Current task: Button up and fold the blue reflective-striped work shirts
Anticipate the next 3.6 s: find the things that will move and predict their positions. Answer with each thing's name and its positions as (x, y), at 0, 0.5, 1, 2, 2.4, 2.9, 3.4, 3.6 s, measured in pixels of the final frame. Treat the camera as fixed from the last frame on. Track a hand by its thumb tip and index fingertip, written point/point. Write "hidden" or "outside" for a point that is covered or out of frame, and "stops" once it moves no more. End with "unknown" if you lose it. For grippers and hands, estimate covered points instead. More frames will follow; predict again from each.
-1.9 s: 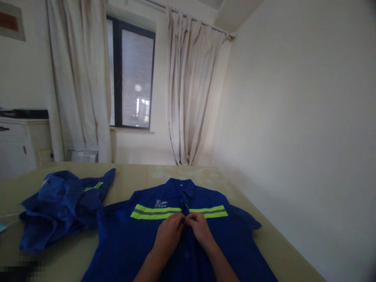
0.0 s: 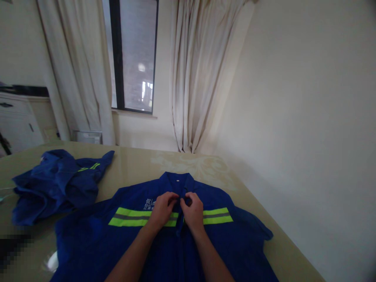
left hand: (174, 200)/(179, 198) (175, 198)/(179, 200) (175, 198)/(179, 199) (176, 197)/(177, 198) (175, 200)/(179, 198) (174, 197)/(178, 198) (170, 198)/(173, 199) (167, 195)/(171, 196)
right hand: (184, 199)/(183, 197) (182, 200)/(179, 198) (183, 199)/(178, 200) (179, 198)/(178, 200) (179, 195)/(178, 200) (181, 196)/(178, 200) (185, 192)/(181, 193) (178, 203)/(175, 198)

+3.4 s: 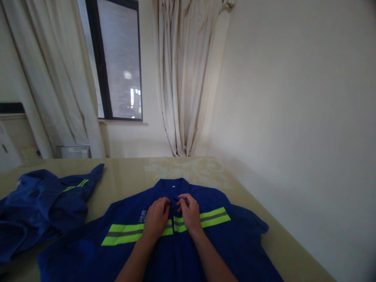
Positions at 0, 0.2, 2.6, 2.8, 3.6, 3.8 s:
blue work shirt with wide reflective stripe: (173, 241) (173, 241) (174, 214) (174, 208) (178, 225) (176, 219)
left hand: (167, 205)/(170, 206) (164, 203)/(168, 203) (168, 258)/(169, 231) (169, 246)/(169, 222) (112, 213)/(112, 204) (104, 199)/(104, 198)
right hand: (182, 197)/(178, 198) (176, 209)/(172, 205) (175, 237)/(176, 215) (174, 225)/(175, 207) (178, 264)/(182, 240) (169, 231)/(171, 208)

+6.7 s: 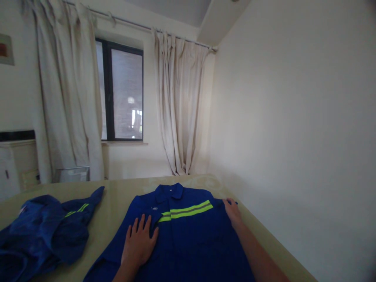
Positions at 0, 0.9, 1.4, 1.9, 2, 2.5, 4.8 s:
right hand: (224, 199)/(222, 200) (200, 218)/(195, 211) (194, 203)/(184, 200) (199, 189)/(197, 188) (197, 189)/(196, 187) (189, 220)/(192, 204) unknown

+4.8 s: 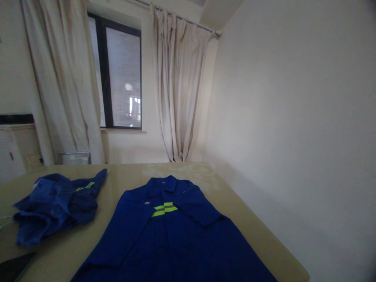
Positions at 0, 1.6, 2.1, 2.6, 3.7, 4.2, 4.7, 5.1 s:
blue work shirt with wide reflective stripe: hidden (185, 216) (208, 190) (208, 192) (211, 189) stops
blue work shirt with narrow reflective stripe: (58, 204) (58, 204) (58, 204) (132, 210) (150, 219) (158, 238) (155, 243) (163, 238)

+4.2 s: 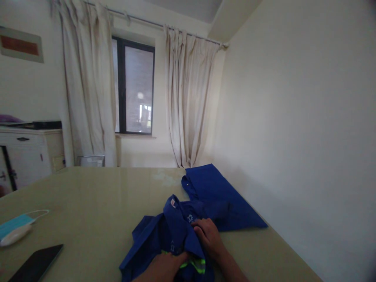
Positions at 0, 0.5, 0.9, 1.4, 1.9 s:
blue work shirt with narrow reflective stripe: (170, 241) (167, 248) (175, 244) (182, 249) (181, 257)
left hand: outside/(190, 259) (164, 220)/(157, 219) (159, 214)/(155, 200) (180, 216)/(175, 198) (170, 227)/(174, 206)
right hand: (194, 227)/(190, 227) (175, 209)/(176, 200) (187, 210)/(181, 204) (201, 211)/(185, 192) (193, 215)/(183, 189)

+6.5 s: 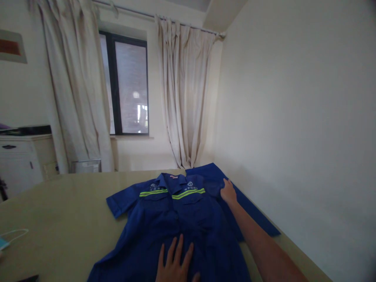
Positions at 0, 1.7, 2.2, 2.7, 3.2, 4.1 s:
blue work shirt with narrow reflective stripe: (173, 226) (167, 220) (170, 224) (168, 220) (167, 217) (167, 221)
left hand: (192, 272)/(192, 246) (172, 245)/(175, 235) (179, 251)/(187, 233) (158, 236)/(163, 227) (172, 257)/(171, 235) (166, 245)/(171, 246)
right hand: (219, 185)/(220, 177) (168, 175)/(169, 175) (177, 264)/(177, 235) (174, 225)/(174, 217) (188, 221)/(187, 215) (186, 223)/(188, 226)

